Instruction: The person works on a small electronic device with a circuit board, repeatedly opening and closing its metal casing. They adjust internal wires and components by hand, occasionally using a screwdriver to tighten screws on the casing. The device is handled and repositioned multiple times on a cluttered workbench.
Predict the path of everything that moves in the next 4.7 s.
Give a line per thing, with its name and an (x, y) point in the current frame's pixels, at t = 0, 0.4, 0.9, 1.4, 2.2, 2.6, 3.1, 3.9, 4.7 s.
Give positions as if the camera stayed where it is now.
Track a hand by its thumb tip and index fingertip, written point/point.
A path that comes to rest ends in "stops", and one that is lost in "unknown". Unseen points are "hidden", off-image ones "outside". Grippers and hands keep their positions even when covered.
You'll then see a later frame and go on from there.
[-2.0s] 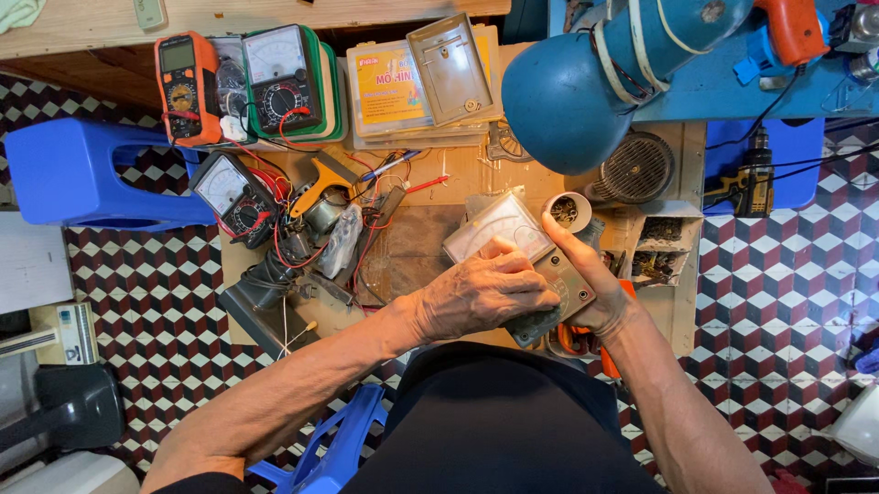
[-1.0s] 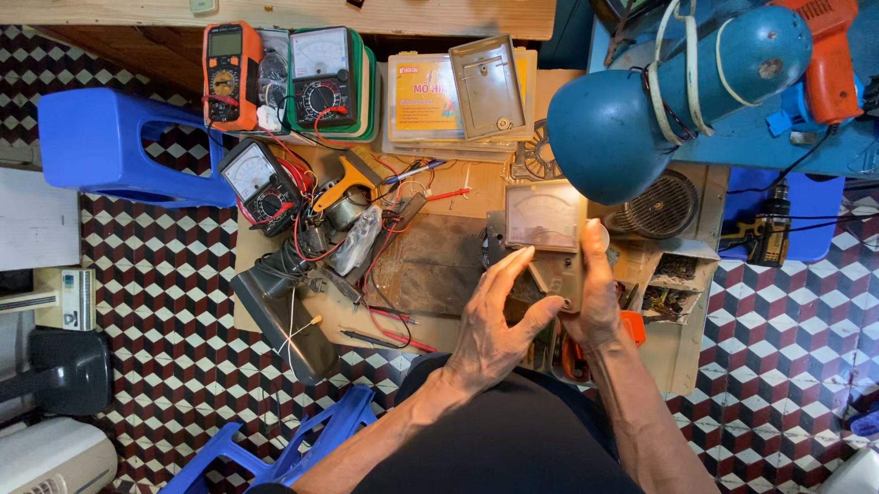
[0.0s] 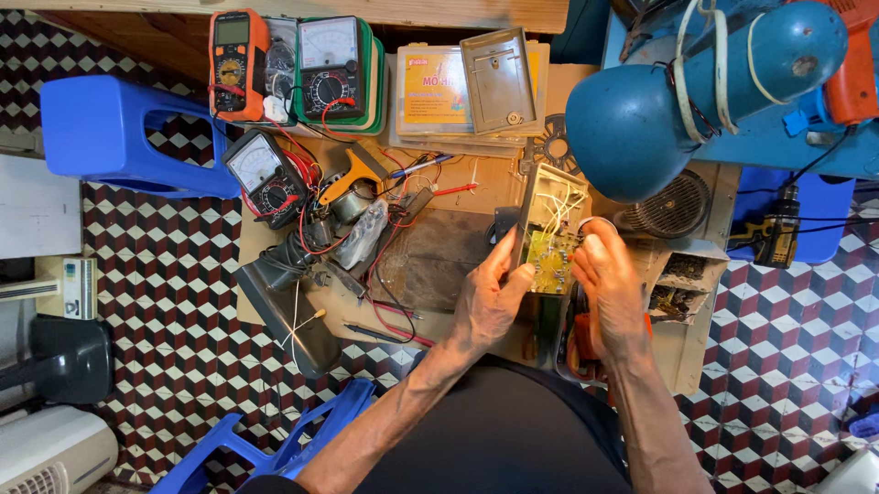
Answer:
left hand: (528, 266)/(526, 220) (551, 270)/(542, 230) (523, 257)/(524, 229) (541, 251)/(516, 222) (545, 251)/(517, 223) stops
right hand: (595, 239)/(587, 217) (582, 245)/(571, 220) (582, 242)/(576, 215) (575, 244)/(566, 221) (569, 247)/(565, 217) (567, 251)/(569, 218) (564, 246)/(572, 210) (568, 256)/(573, 212) (569, 260)/(570, 218)

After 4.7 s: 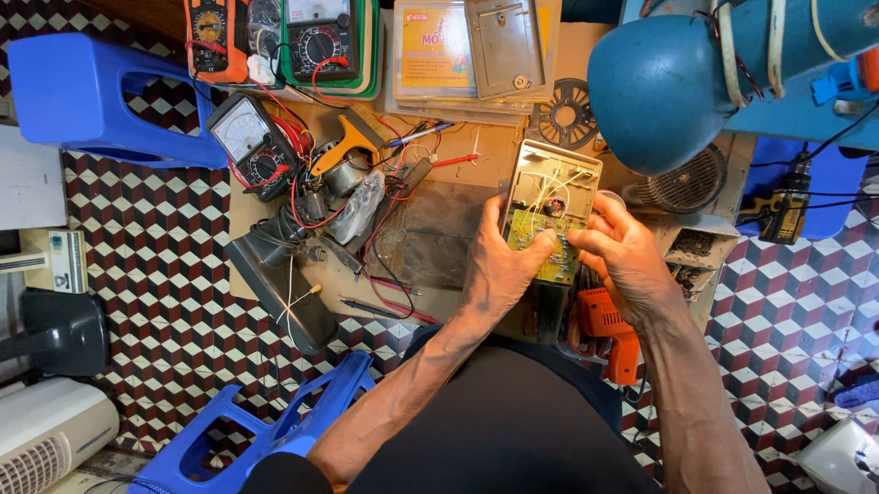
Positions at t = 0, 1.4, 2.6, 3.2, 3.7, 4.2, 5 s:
beige analog multimeter with exposed circuit board: (552, 211) (542, 214) (514, 219) (406, 201) (378, 192) (325, 186) (372, 204)
left hand: (551, 233)/(519, 198) (537, 236)/(524, 202) (511, 240)/(497, 213) (410, 226)/(397, 188) (378, 215)/(371, 183) (324, 208)/(320, 183) (369, 222)/(370, 196)
right hand: (575, 235)/(577, 191) (571, 237)/(576, 187) (620, 230)/(621, 197) (527, 293)/(530, 284) (492, 324)/(518, 300) (512, 318)/(531, 309) (521, 342)/(524, 333)

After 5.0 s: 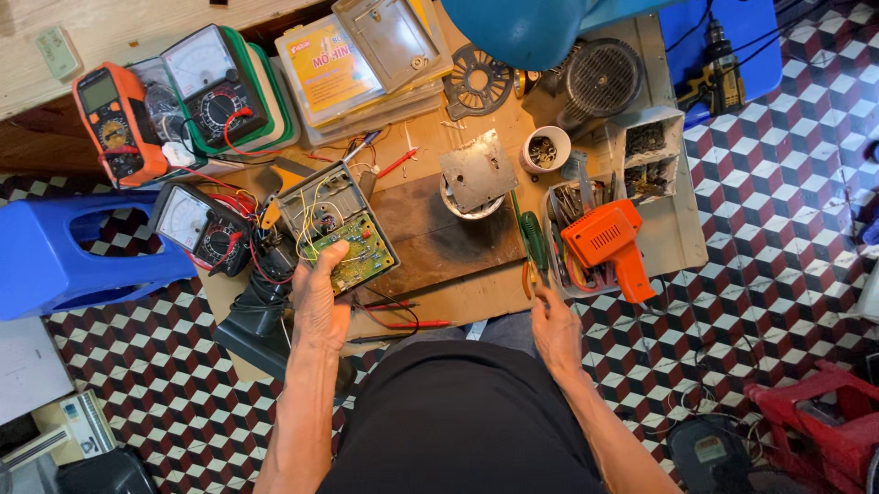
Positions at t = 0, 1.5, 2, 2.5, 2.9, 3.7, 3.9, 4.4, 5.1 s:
beige analog multimeter with exposed circuit board: (336, 229) (391, 229) (448, 194) (461, 168) (466, 174) (476, 170) stops
orange soldering gun: (608, 240) (678, 236) (688, 226) stops
looped white wire with metal tip: hidden hidden hidden (642, 283) (725, 241) (584, 159) (574, 165) stops
left hand: (340, 246)/(333, 224) (395, 248)/(386, 220) (450, 207)/(442, 192) (465, 181)/(453, 170) (470, 183)/(458, 175) (479, 181)/(464, 173) stops
right hand: (539, 303)/(539, 294) (630, 273)/(635, 269) (611, 258)/(630, 260) (626, 304)/(635, 297) (651, 252)/(651, 250) (524, 160)/(526, 155) (510, 169)/(517, 163) stops

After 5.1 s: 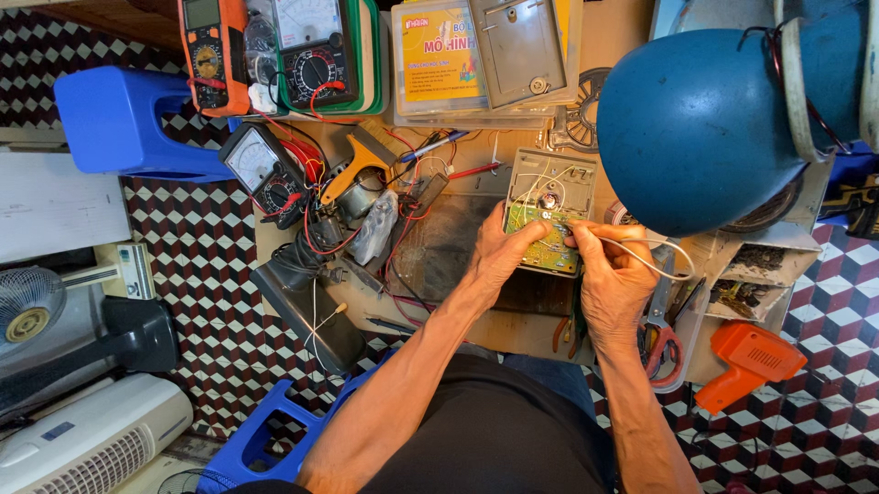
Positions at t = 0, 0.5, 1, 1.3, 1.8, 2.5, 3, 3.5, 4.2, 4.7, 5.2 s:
beige analog multimeter with exposed circuit board: (551, 213) (553, 212) (554, 210) (554, 211) (552, 211) (533, 224) (579, 242) (512, 240) (538, 232) (555, 229) (546, 241)
looped white wire with metal tip: (654, 261) (661, 258) (663, 249) (667, 254) (661, 255) (637, 285) hidden hidden hidden hidden hidden
left hand: (545, 227)/(540, 208) (548, 229)/(537, 205) (548, 228)/(531, 198) (549, 228)/(531, 199) (547, 228)/(539, 202) (524, 240)/(528, 208) (529, 234)/(519, 187) (436, 193)/(544, 187) (500, 200)/(572, 184) (535, 219)/(568, 166) (505, 178)/(580, 195)
right hand: (582, 231)/(589, 233) (587, 227)/(598, 225) (587, 222)/(591, 226) (590, 225)/(602, 224) (583, 224)/(592, 226) (634, 310)/(643, 301) (559, 295)/(583, 255) (548, 306)/(555, 288) (551, 262)/(552, 273) (565, 252)/(552, 274) (535, 286)/(560, 287)

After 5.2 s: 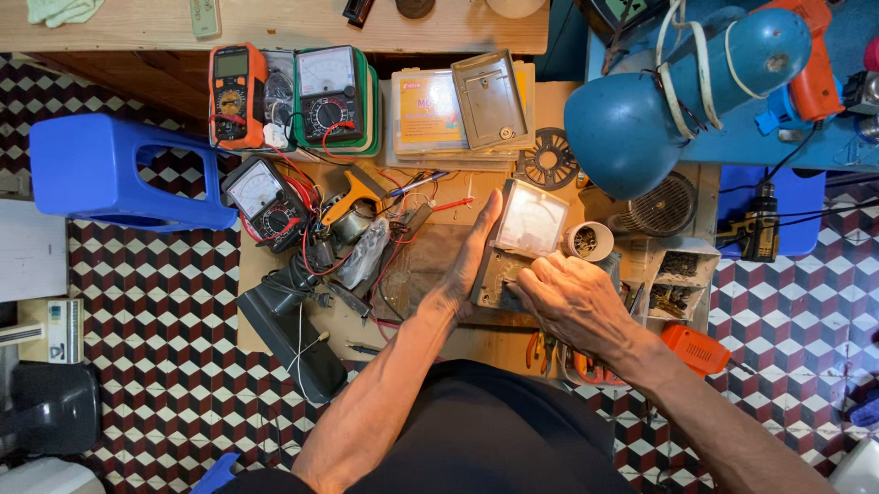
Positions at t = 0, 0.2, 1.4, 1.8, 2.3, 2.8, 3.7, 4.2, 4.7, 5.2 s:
beige analog multimeter with exposed circuit board: (521, 247) (522, 243) (520, 241) (521, 240) (526, 236) (518, 233) (527, 240) (534, 250) (528, 244) (560, 240)
left hand: (487, 194)/(543, 212) (494, 199)/(545, 209) (490, 213)/(536, 205) (489, 209)/(537, 203) (505, 216)/(530, 196) (482, 192)/(533, 195) (502, 195)/(548, 216) (521, 213)/(555, 225) (512, 199)/(549, 222) (545, 245)/(550, 210)
right hand: (514, 286)/(534, 287) (524, 276)/(532, 283) (522, 279)/(534, 293) (526, 279)/(527, 271) (533, 263)/(530, 294) (542, 266)/(537, 285) (540, 282)/(547, 281) (542, 278)/(541, 301) (537, 287)/(547, 288) (543, 276)/(527, 291)

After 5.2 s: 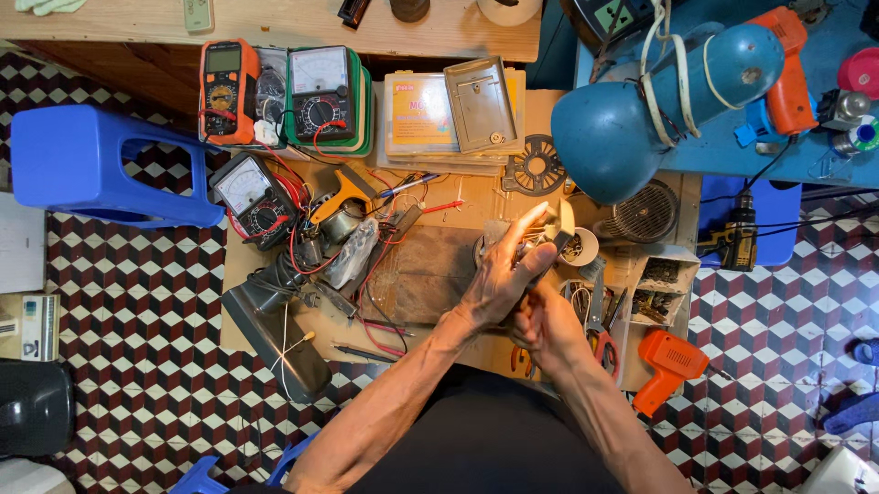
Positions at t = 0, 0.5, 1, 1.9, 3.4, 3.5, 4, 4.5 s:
beige analog multimeter with exposed circuit board: (547, 244) (524, 251) (552, 249) (521, 258) (524, 252) (518, 256) (506, 254) (513, 252)
left hand: (531, 248)/(538, 214) (509, 206)/(543, 234) (551, 269)/(538, 208) (516, 232)/(537, 221) (524, 225)/(540, 223) (517, 222)/(532, 240) (492, 215)/(524, 221) (502, 217)/(535, 227)
right hand: (530, 279)/(513, 294) (517, 290)/(535, 294) (536, 271)/(524, 305) (511, 290)/(510, 308) (517, 287)/(515, 302) (515, 292)/(516, 298) (521, 283)/(515, 291) (515, 287)/(522, 298)

